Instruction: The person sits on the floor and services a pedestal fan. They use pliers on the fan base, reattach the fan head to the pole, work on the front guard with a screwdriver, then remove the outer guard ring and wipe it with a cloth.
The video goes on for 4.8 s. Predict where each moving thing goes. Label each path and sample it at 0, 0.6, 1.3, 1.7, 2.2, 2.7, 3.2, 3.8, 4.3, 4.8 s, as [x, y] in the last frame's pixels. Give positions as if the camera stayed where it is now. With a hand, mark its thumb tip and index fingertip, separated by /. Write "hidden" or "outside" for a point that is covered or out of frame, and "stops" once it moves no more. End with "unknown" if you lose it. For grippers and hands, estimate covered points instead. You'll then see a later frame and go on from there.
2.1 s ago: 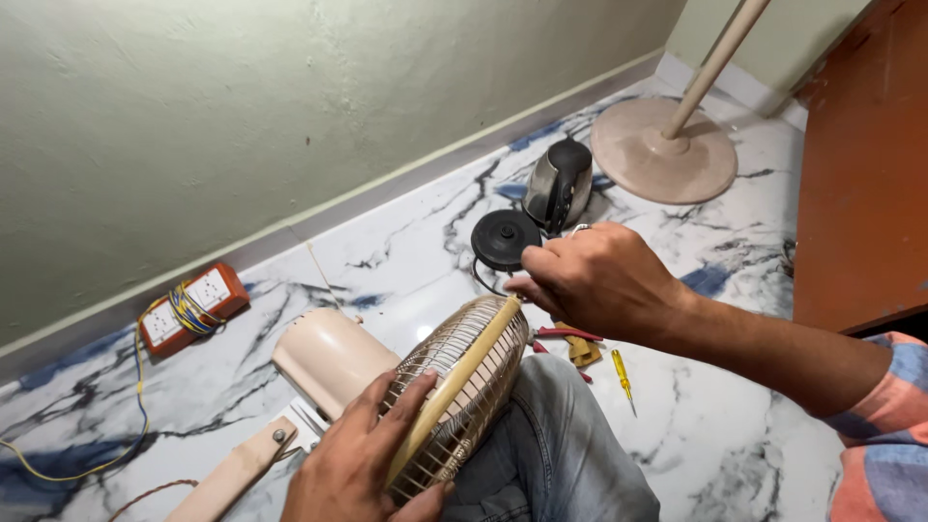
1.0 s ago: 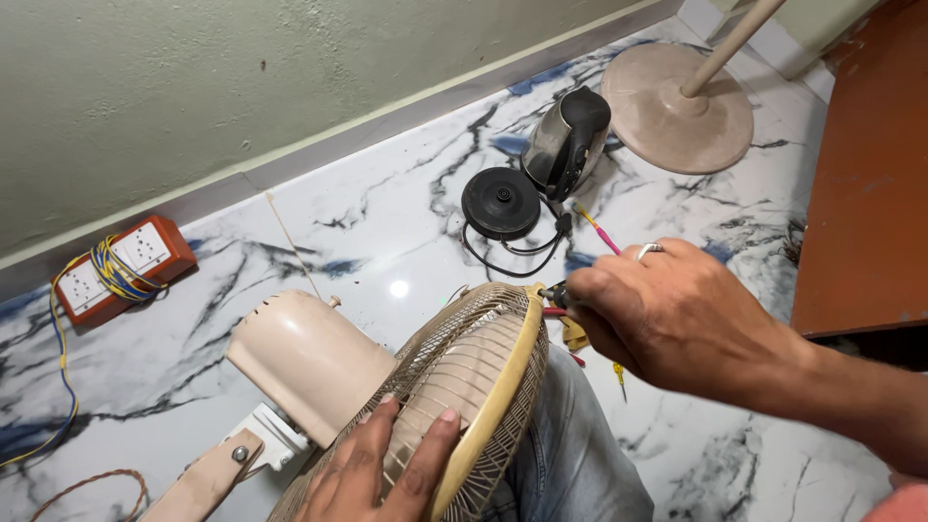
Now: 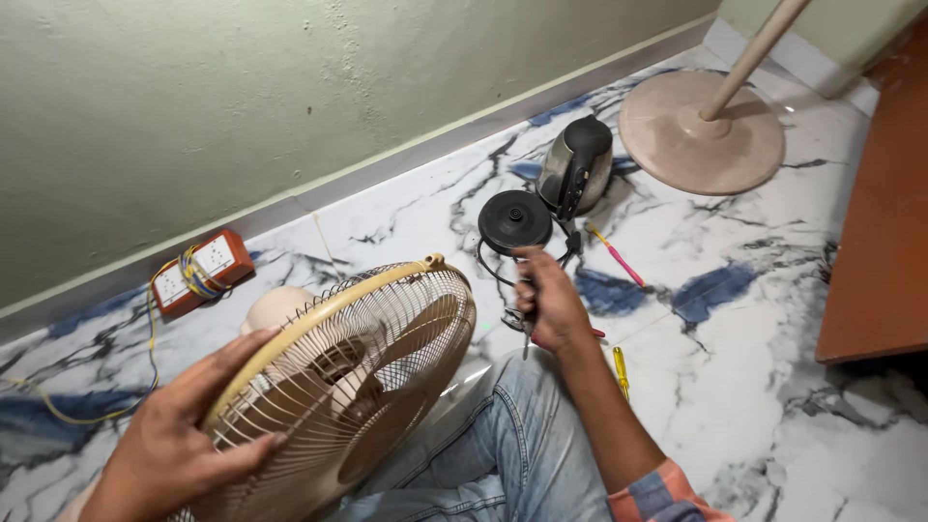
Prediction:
beige fan head with wire cage: [341, 384] [344, 379] [398, 444] [380, 491] [379, 464] [339, 454] [334, 449] [355, 448] [355, 445] [354, 466]
yellowish plastic guard ring: [326, 310] [305, 285] [412, 380] [403, 420] [401, 390] [356, 382] [344, 364] [392, 345] [397, 328] [392, 346]
black-handled screwdriver: [529, 304] [467, 272] [539, 309] [538, 338] [515, 316] [489, 322] [497, 301] [505, 325] [494, 314] [503, 331]
left hand: [280, 438]/[271, 329] [242, 412]/[240, 318] outside/[354, 415] outside/[342, 473] [367, 521]/[335, 445] [293, 495]/[281, 409] [298, 463]/[254, 404] [395, 380]/[333, 364] [375, 349]/[343, 358] [387, 390]/[343, 373]
right hand: [534, 253]/[518, 250] [441, 272]/[434, 253] [520, 328]/[506, 309] [512, 363]/[492, 334] [503, 350]/[493, 324] [494, 357]/[471, 330] [469, 329]/[460, 306] [478, 330]/[460, 311] [462, 319]/[449, 300] [465, 337]/[456, 320]

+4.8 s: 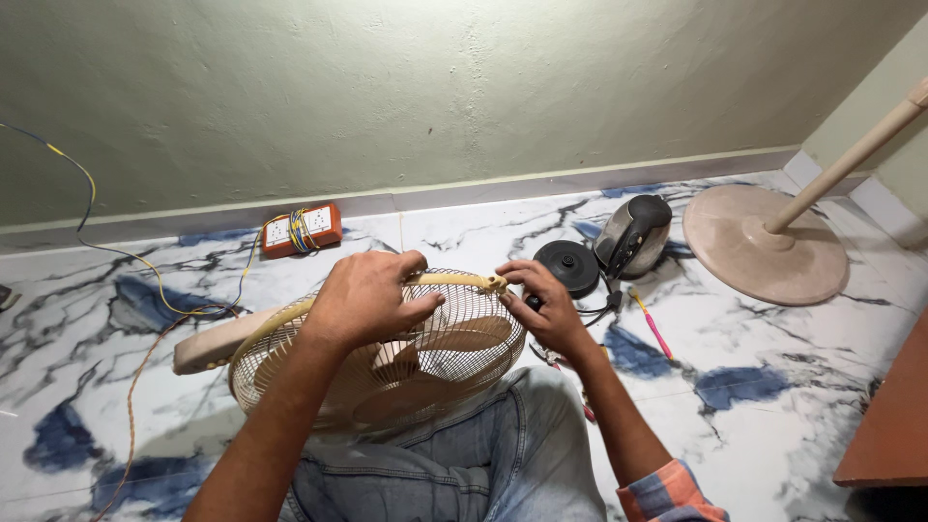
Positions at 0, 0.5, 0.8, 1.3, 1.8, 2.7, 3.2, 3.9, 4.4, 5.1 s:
beige fan head with wire cage: [394, 354] [387, 353] [378, 333] [378, 346] [366, 371] [363, 381] [362, 378] [389, 363] [385, 359] [309, 368]
yellowish plastic guard ring: [450, 278] [451, 269] [438, 249] [442, 262] [398, 290] [400, 303] [411, 296] [453, 283] [415, 333] [295, 390]
black-handled screwdriver: [532, 302] [529, 287] [519, 270] [524, 269] [492, 292] [478, 290] [489, 290] [536, 279] [506, 316] [464, 351]
left hand: [439, 298]/[411, 282] [441, 289]/[423, 260] [424, 284]/[405, 241] [440, 304]/[415, 259] [368, 336]/[360, 290] [386, 342]/[370, 299] [394, 350]/[372, 299] [442, 330]/[424, 278] [395, 379]/[383, 323] [423, 402]/[401, 354]
right hand: [502, 296]/[499, 283] [511, 293]/[508, 279] [501, 278]/[502, 266] [499, 282]/[487, 250] [469, 299]/[467, 285] [446, 324]/[452, 296] [457, 334]/[465, 290] [492, 306]/[494, 262] [479, 356]/[476, 320] [449, 401]/[455, 355]

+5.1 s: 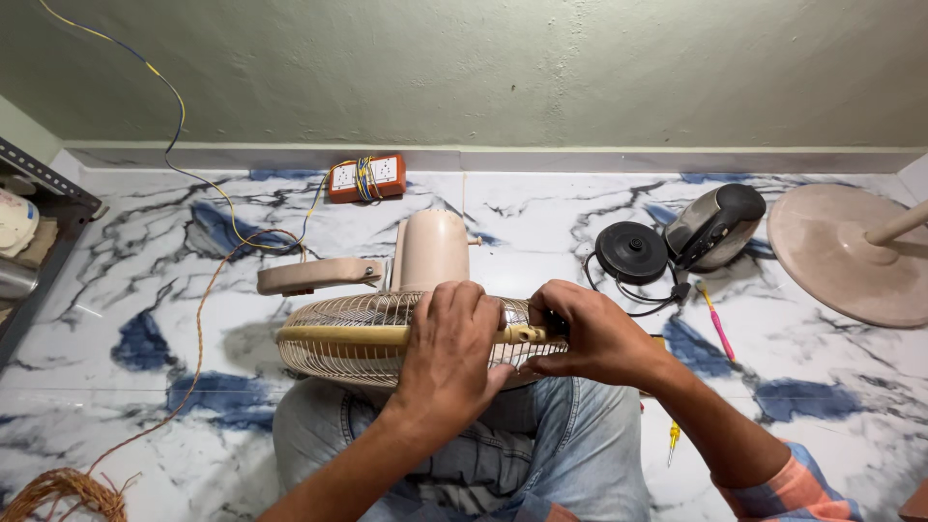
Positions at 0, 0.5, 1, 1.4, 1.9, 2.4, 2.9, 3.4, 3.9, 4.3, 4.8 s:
beige fan head with wire cage: [399, 316] [408, 316] [407, 310] [413, 317] [426, 316] [424, 294] [398, 292] [435, 311] [428, 308] [432, 291] [445, 271]
yellowish plastic guard ring: [384, 335] [392, 337] [397, 318] [408, 304] [418, 309] [418, 258] [398, 246] [404, 222] [392, 224] [407, 200] [434, 164]
black-handled screwdriver: [554, 322] [547, 317] [574, 329] [577, 328] [575, 310] [593, 278] [595, 329] [596, 314] [591, 282] [590, 266] [582, 271]
left hand: [507, 367]/[493, 316] [510, 363]/[501, 314] [518, 352]/[512, 304] [516, 345]/[516, 298] [509, 334]/[520, 294] [519, 295]/[523, 255] [505, 294]/[502, 251] [507, 267]/[511, 224] [489, 273]/[502, 218] [493, 266]/[514, 208] [514, 233]/[516, 183]
right hand: [532, 370]/[543, 325] [537, 364]/[540, 324] [532, 358]/[542, 315] [537, 351]/[555, 307] [548, 352]/[568, 313] [556, 303]/[573, 271] [545, 330]/[577, 305] [554, 316]/[583, 293] [563, 278]/[560, 266] [563, 269]/[560, 267] [558, 237]/[553, 242]

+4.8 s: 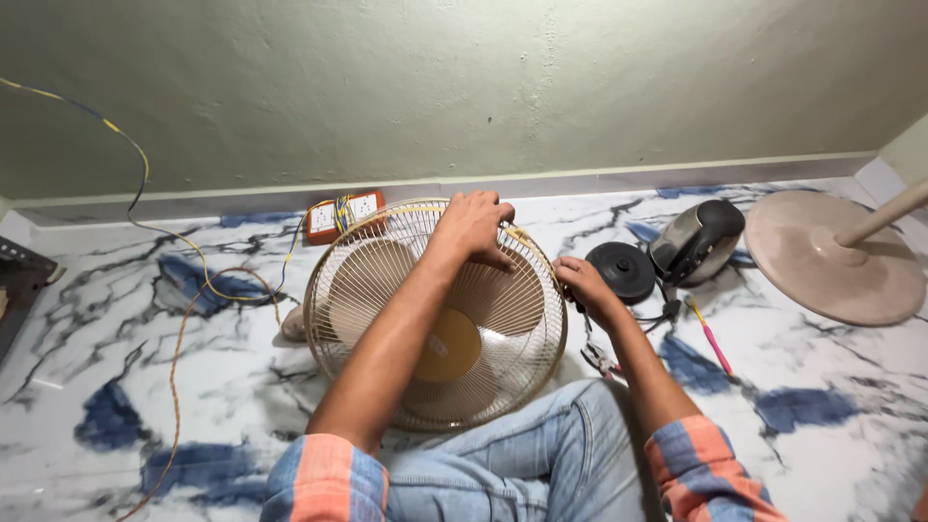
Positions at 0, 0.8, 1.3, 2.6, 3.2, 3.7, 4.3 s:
beige fan head with wire cage: [442, 319] [446, 316] [446, 319] [435, 317] [424, 305] stops
yellowish plastic guard ring: [420, 207] [461, 201] [432, 201] [414, 202] [430, 172] [429, 100] [506, 237]
black-handled screwdriver: [580, 304] [580, 308] [574, 319] [564, 339] [577, 327] [616, 301] [674, 350]
left hand: [510, 274]/[508, 222] [384, 250]/[363, 214] [329, 282]/[312, 275] [282, 309]/[291, 298] [300, 281]/[326, 272] [236, 231]/[261, 224] [385, 327]/[395, 303]
right hand: [553, 271]/[547, 277] [564, 276]/[559, 277] [555, 272]/[555, 274] [552, 309]/[547, 299] [574, 283]/[565, 277] [620, 247]/[608, 240] [652, 320]/[647, 316]

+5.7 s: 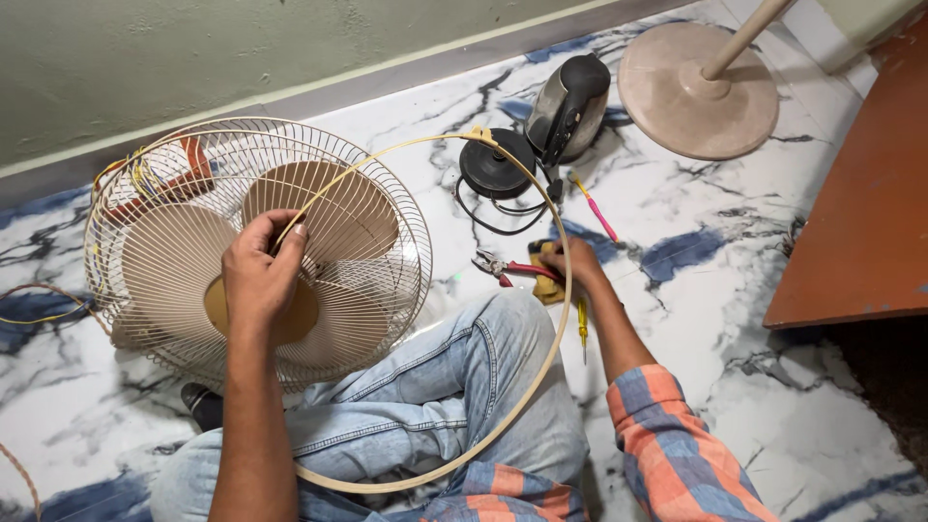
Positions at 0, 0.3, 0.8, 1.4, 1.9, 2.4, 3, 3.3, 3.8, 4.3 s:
yellowish plastic guard ring: [420, 139] [425, 136] [421, 144] [543, 317] [670, 398] [720, 476] [869, 311] [723, 232] [583, 231] [588, 239]
yellow and dark cloth: [550, 276] [569, 248] [646, 237] [924, 299] [808, 411] [818, 415] [851, 351] [687, 318] [569, 369] [560, 360]
left hand: [299, 228]/[298, 217] [282, 237]/[280, 226] [272, 223]/[275, 210] [320, 401]/[319, 360] [551, 416]/[547, 404] outside [697, 384]/[699, 375] [594, 359]/[602, 339] [517, 309]/[530, 303] [520, 320]/[526, 317]
right hand: [535, 257]/[551, 252] [574, 232]/[581, 216] [651, 217]/[666, 202] [880, 256]/outside [813, 416]/[842, 406] [851, 413]/[859, 372] [911, 342]/[925, 298] [678, 306]/[676, 289] [576, 348]/[560, 341] [557, 359]/[555, 330]

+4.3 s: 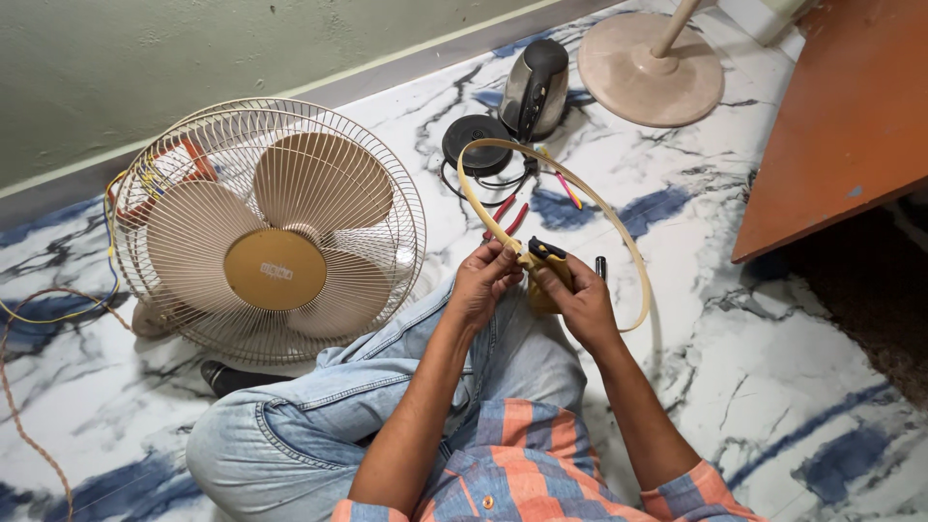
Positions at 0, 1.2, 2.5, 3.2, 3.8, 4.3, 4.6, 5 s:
yellowish plastic guard ring: [558, 168] [560, 169] [552, 159] [545, 111] [561, 110] [551, 106] [511, 102] [452, 132]
yellow and dark cloth: [547, 278] [555, 285] [586, 289] [546, 205] [517, 276] [590, 329] [541, 278] [477, 333]
left hand: [508, 249]/[513, 249] [520, 251]/[522, 246] [560, 225]/[564, 222] [557, 244]/[560, 244] [502, 238]/[496, 223] [452, 256]/[458, 240] [445, 298]/[454, 282] [444, 297]/[456, 284]
right hand: [543, 274]/[539, 253] [571, 262]/[558, 258] [599, 278]/[603, 259] [554, 202]/[564, 179] [512, 284]/[516, 265] [591, 331]/[590, 316] [550, 278]/[555, 254] [482, 339]/[475, 316]

